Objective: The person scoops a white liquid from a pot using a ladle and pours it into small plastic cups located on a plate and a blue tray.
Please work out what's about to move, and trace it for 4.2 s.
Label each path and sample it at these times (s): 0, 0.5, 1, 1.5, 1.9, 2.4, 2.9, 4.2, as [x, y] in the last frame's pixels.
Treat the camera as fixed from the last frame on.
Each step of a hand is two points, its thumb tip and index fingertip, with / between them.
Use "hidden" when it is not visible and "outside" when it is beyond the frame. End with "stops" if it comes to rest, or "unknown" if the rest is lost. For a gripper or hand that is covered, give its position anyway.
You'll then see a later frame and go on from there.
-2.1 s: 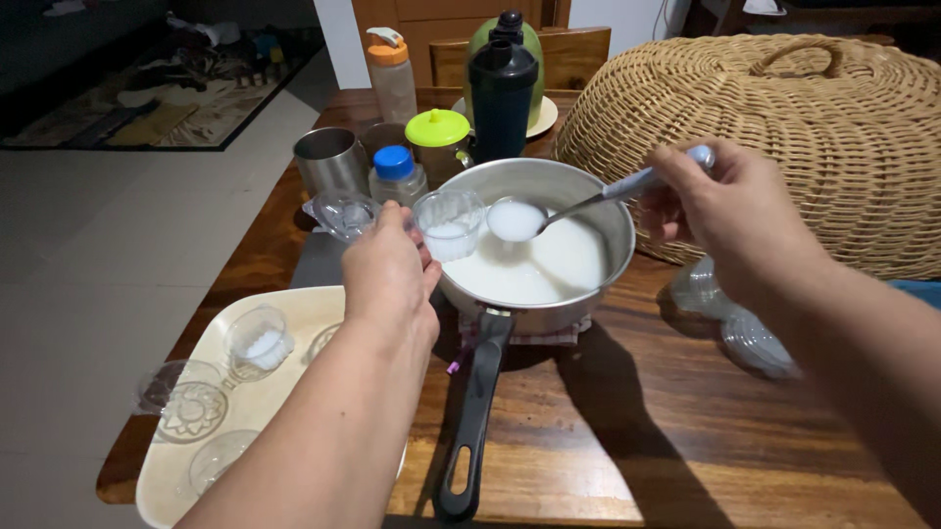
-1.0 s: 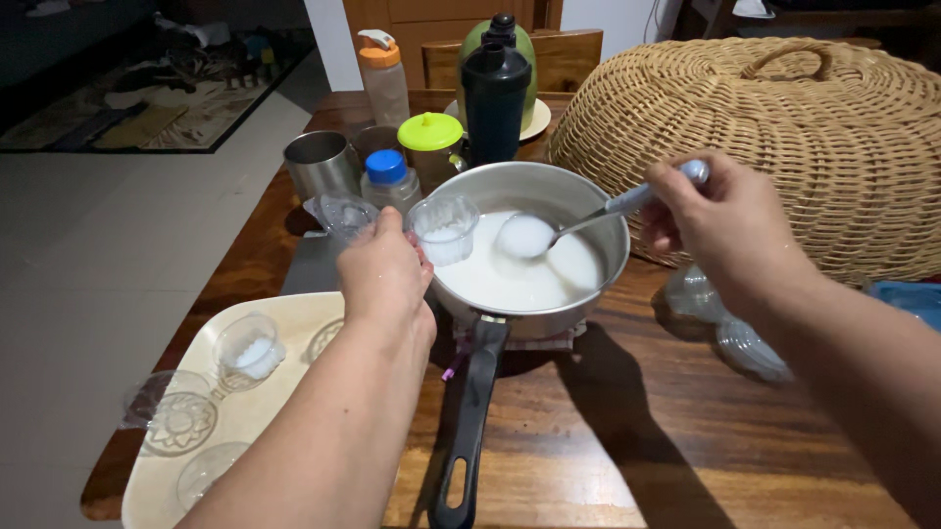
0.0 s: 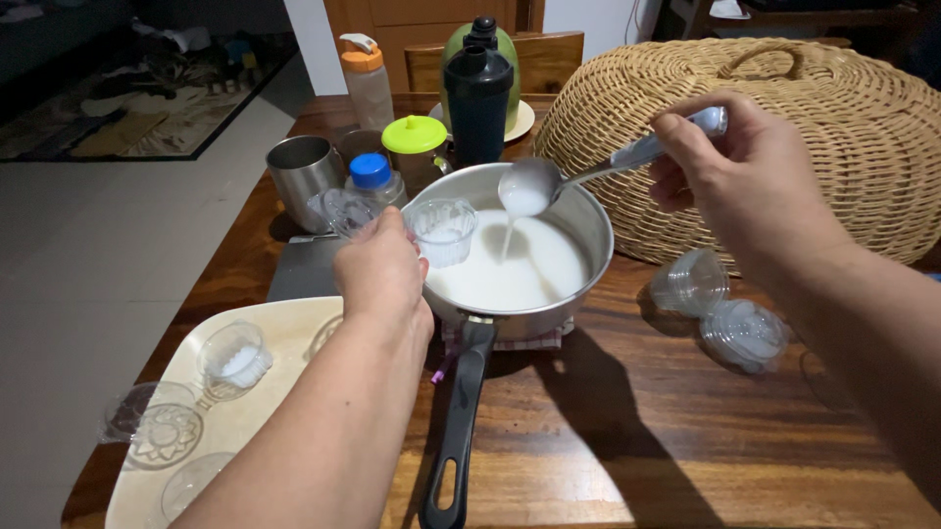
metal ladle with blue-gray handle: [606, 166] [608, 128] [568, 136] [558, 151] [574, 212] [590, 192] [599, 130] [595, 199]
clear fluted plastic cup with hinged lid: [443, 232] [452, 230] [464, 222] [457, 216] [446, 215] [438, 214] [455, 227] [452, 212]
left hand: [390, 207]/[407, 214] [404, 201]/[417, 208] [416, 192]/[430, 196] [409, 189]/[419, 198] [400, 192]/[409, 196] [391, 187]/[398, 191] [410, 199]/[422, 205] [404, 189]/[414, 203]
right hand: [669, 120]/[655, 133] [692, 67]/[674, 87] [646, 106]/[628, 109] [638, 170]/[624, 154] [614, 214]/[607, 205] [655, 157]/[645, 168] [684, 67]/[667, 87] [652, 165]/[643, 178]

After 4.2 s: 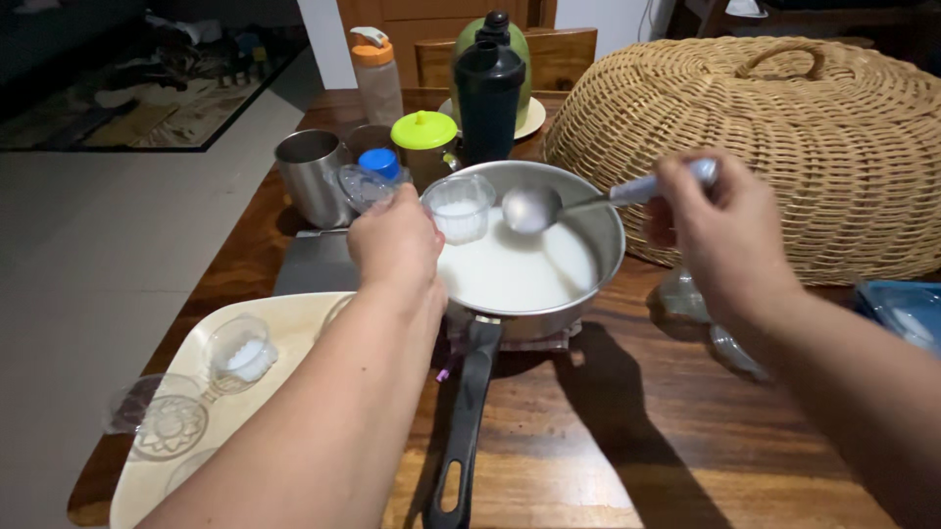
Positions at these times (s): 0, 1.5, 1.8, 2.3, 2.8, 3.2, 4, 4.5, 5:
metal ladle with blue-gray handle: [606, 198] [542, 229] stops
clear fluted plastic cup with hinged lid: [459, 209] [350, 246] [292, 267] [257, 306] [286, 320] [305, 342] [306, 354] [292, 372] [275, 394]
clear fluted plastic cup with hinged lid: [241, 351] [241, 351] [241, 351] [241, 351] [241, 351] [241, 351] [241, 351] [245, 330] [245, 340]
left hand: [410, 185]/[419, 200] [292, 225]/[307, 233] [232, 250]/[246, 251] [206, 296]/[228, 290] [156, 298]/[173, 299] [165, 370]/[172, 379] [188, 354]/[201, 344] [196, 342]/[213, 338] [200, 347]/[214, 355]
right hand: [666, 164]/[655, 177] [599, 215]/[618, 179] [345, 254]/[329, 189] [283, 339]/[252, 260] [317, 343]/[285, 283] [344, 360]/[303, 308] [345, 376]/[299, 323] [341, 373]/[305, 325] [309, 381]/[282, 351]

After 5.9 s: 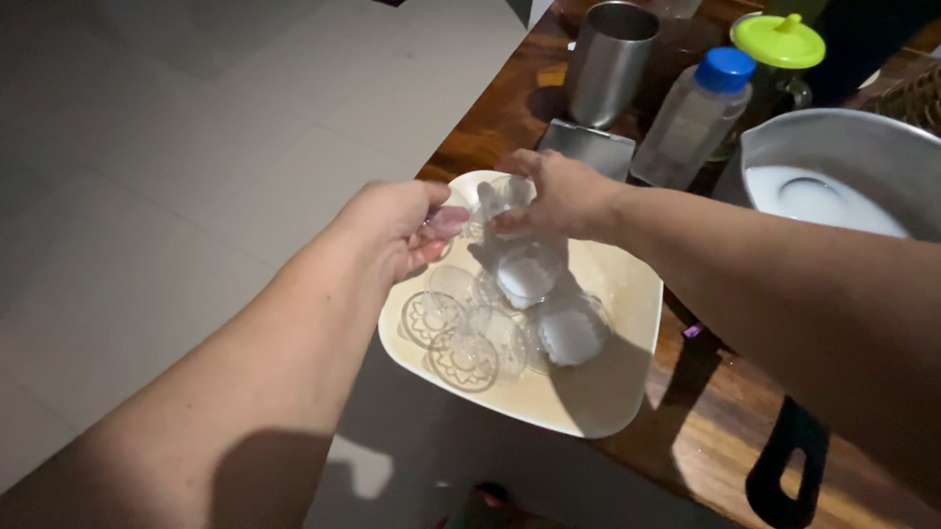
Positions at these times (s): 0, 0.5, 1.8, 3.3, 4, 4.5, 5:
metal ladle with blue-gray handle: [816, 203] [816, 203] [816, 203] [855, 188] [867, 178] [873, 168] [850, 213]
clear fluted plastic cup with hinged lid: [506, 206] [560, 140] outside outside outside outside outside
left hand: [443, 194]/[457, 203] [436, 99]/[445, 121] [823, 179]/[798, 172] [806, 177]/[792, 173] [803, 188]/[796, 181] [805, 169]/[795, 168] [808, 163]/[803, 165]
right hand: [498, 231]/[506, 168] [519, 164]/[525, 99] outside outside outside outside outside

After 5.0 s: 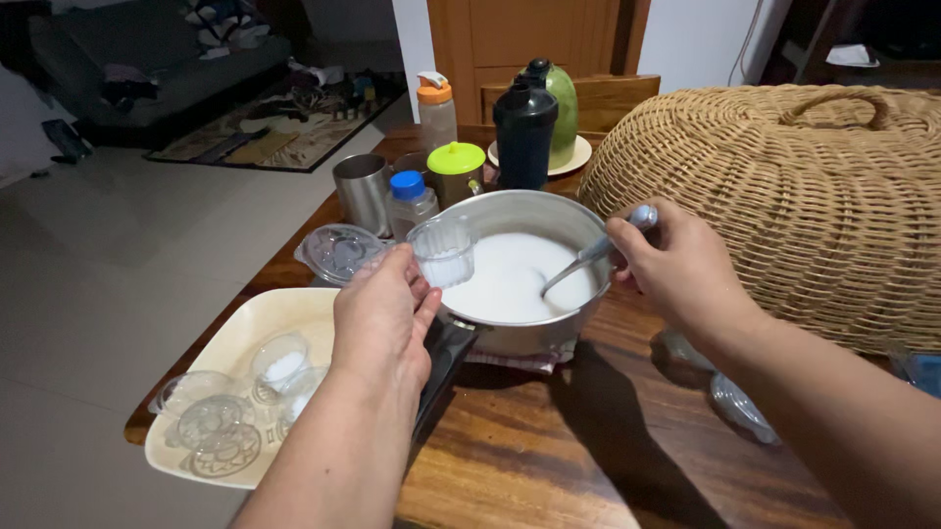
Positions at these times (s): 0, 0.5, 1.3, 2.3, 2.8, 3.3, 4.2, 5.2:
metal ladle with blue-gray handle: [585, 257] [587, 247] [579, 225] [618, 169] [601, 146] [570, 149] [576, 254] [598, 142]
clear fluted plastic cup with hinged lid: [443, 253] [454, 257] [456, 260] [476, 258] [485, 240] [481, 239] [457, 240] [478, 245]
left hand: [402, 246]/[412, 246] [416, 249]/[419, 253] [418, 252]/[426, 254] [443, 254]/[440, 240] [454, 235]/[452, 224] [448, 232]/[445, 224] [426, 240]/[417, 222] [447, 240]/[440, 226]
right hand: [612, 228]/[615, 240] [637, 203]/[633, 224] [610, 229]/[610, 213] [696, 112]/[684, 128] [682, 88]/[673, 96] [647, 125]/[645, 111] [610, 244]/[612, 233] [685, 88]/[675, 98]

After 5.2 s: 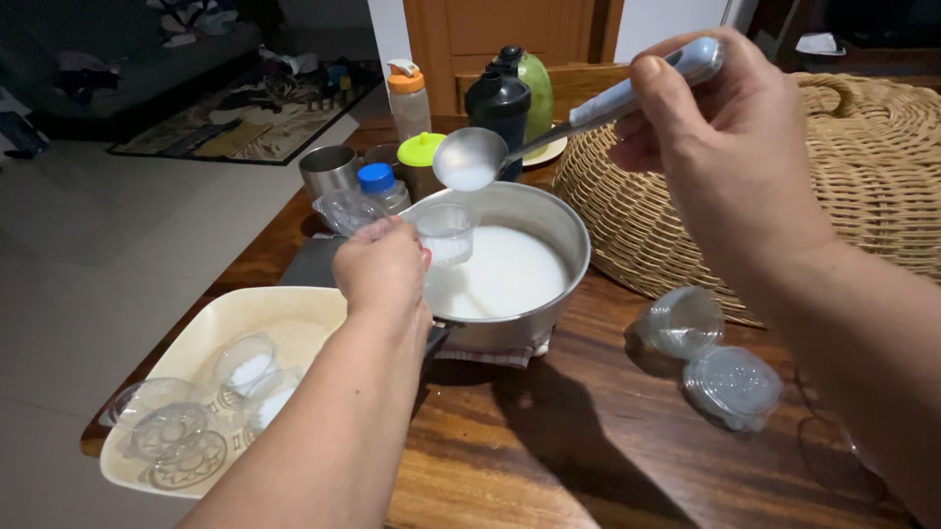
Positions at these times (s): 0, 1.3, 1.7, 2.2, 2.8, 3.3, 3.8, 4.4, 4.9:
metal ladle with blue-gray handle: [566, 126] [530, 251] [509, 288] stops
clear fluted plastic cup with hinged lid: [444, 235] [399, 236] [354, 236] [175, 266] [141, 285] [144, 326] [147, 334] [152, 355] [152, 355]
left hand: [412, 230]/[405, 217] [379, 233]/[368, 216] [346, 232]/[333, 219] [263, 250]/[256, 236] [235, 255]/[234, 252] [209, 317]/[214, 314] [206, 342]/[211, 327] [226, 327]/[236, 315] [254, 263]/[254, 247]
right hand: [645, 66]/[636, 78] [561, 253]/[566, 237] [573, 258]/[589, 249] [281, 269]/[287, 200] [267, 288]/[266, 239] [269, 332]/[265, 292] [278, 335]/[264, 310] [311, 317]/[271, 281] [291, 270]/[279, 247]

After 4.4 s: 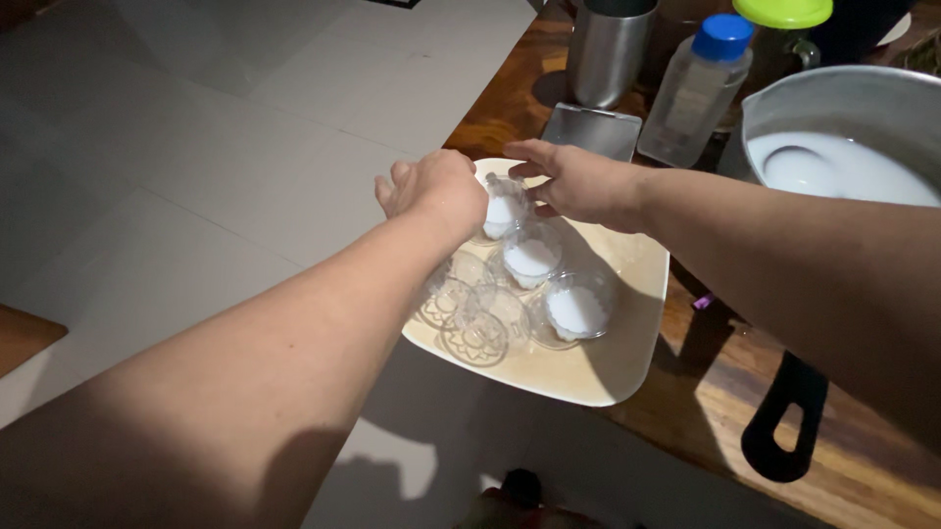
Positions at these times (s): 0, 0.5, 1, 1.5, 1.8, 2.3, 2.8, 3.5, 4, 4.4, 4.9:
metal ladle with blue-gray handle: [809, 170] [809, 170] [809, 170] [809, 170] [809, 170] [809, 170] [809, 170] [809, 170] [809, 170] [853, 165] [883, 147]
clear squarish plastic cup with hinged lid: hidden hidden hidden outside outside outside outside outside outside [911, 112] [850, 128]
left hand: [469, 197]/[472, 185] [547, 127]/[536, 104] [897, 153]/[897, 107] outside outside outside outside outside outside [866, 66]/[850, 78] [794, 83]/[794, 89]
right hand: [557, 204]/[506, 151] [574, 143]/[556, 110] outside outside outside outside outside outside outside outside outside

